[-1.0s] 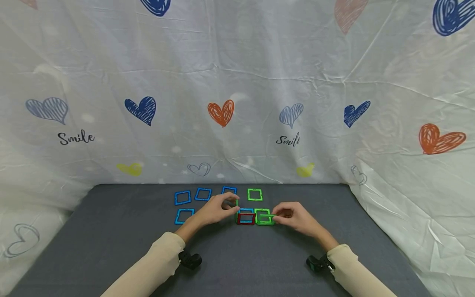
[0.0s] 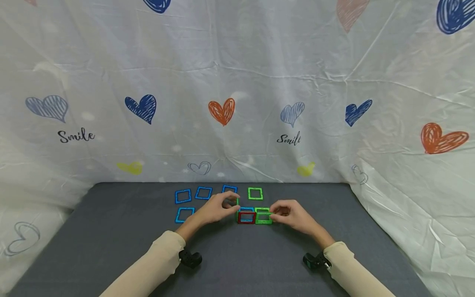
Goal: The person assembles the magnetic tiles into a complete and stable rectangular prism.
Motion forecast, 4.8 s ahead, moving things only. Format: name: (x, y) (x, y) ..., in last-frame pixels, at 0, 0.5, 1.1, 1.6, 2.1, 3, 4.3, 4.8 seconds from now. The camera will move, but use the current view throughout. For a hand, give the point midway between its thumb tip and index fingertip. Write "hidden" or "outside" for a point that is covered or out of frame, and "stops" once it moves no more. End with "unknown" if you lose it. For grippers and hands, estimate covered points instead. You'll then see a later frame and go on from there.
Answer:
green square magnetic tile: (264, 218) (265, 218) (265, 218) (265, 218) (260, 229) (236, 237) (228, 234) (229, 233)
multicolored magnetic tile assembly: (252, 214) (252, 214) (252, 214) (252, 214) (251, 221) (242, 226) stops
left hand: (238, 203) (238, 203) (236, 202) (231, 216) (235, 214) (231, 209) (221, 233) (227, 236)
right hand: (268, 217) (272, 214) (272, 208) (267, 212) (269, 225) (258, 250) (249, 213) (251, 217)

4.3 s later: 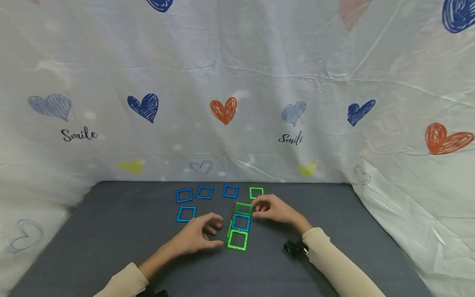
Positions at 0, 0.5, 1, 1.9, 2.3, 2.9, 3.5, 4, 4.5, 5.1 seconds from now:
green square magnetic tile: (229, 233) (230, 232) (229, 224) (232, 214) (233, 212) stops
left hand: (222, 232) (228, 236) (224, 228) (226, 213) (227, 211) (226, 210) (204, 216) (192, 215) (184, 216) (182, 220)
right hand: (251, 212) (252, 216) (258, 225) (259, 235) (259, 234) stops

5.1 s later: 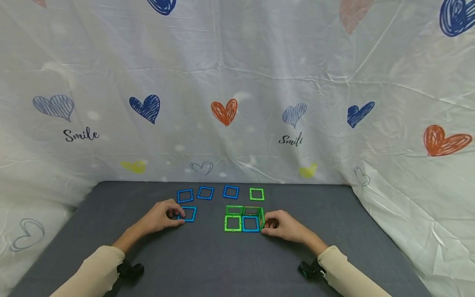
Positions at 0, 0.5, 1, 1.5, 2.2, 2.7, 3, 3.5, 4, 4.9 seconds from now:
light blue square magnetic tile: (187, 214) (187, 214) (186, 214) (187, 209) (202, 212) (209, 217) (213, 221) (224, 229) (234, 231) (243, 230)
left hand: (183, 220) (182, 221) (182, 220) (184, 211) (196, 211) (204, 213) (209, 218) (222, 225) (232, 227) (241, 226)

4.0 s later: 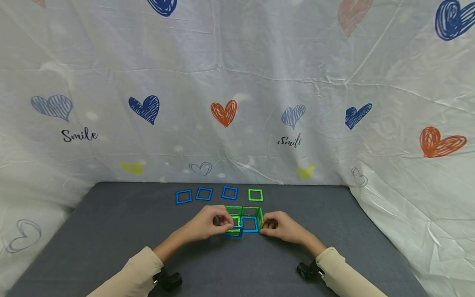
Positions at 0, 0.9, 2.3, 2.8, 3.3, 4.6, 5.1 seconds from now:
light blue square magnetic tile: (233, 232) (243, 231) (249, 229) stops
left hand: (231, 228) (240, 226) (243, 229) (245, 229) (246, 228) (218, 225) (197, 223)

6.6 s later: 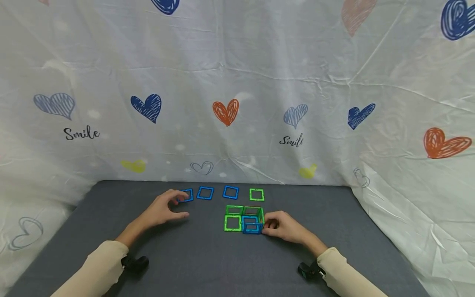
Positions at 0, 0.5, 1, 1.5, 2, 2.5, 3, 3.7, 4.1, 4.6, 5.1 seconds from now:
blue and orange square magnetic tile: (186, 195) (186, 195) (185, 195) (185, 195) (183, 195) (180, 192) (177, 192) (184, 206) (189, 209) (195, 214) (204, 221)
left hand: (186, 206) (182, 200) (183, 200) (181, 202) (178, 200) (175, 196) (172, 195) (177, 202) (181, 206) (188, 212) (198, 217)

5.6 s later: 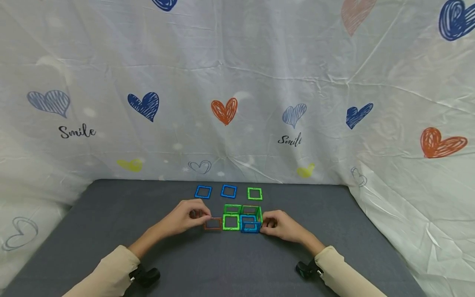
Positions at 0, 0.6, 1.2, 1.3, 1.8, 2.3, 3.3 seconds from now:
blue and orange square magnetic tile: (213, 224) (225, 228) (230, 227) stops
left hand: (208, 219) (221, 223) (226, 224) (226, 224) (223, 227) (224, 227) (214, 226)

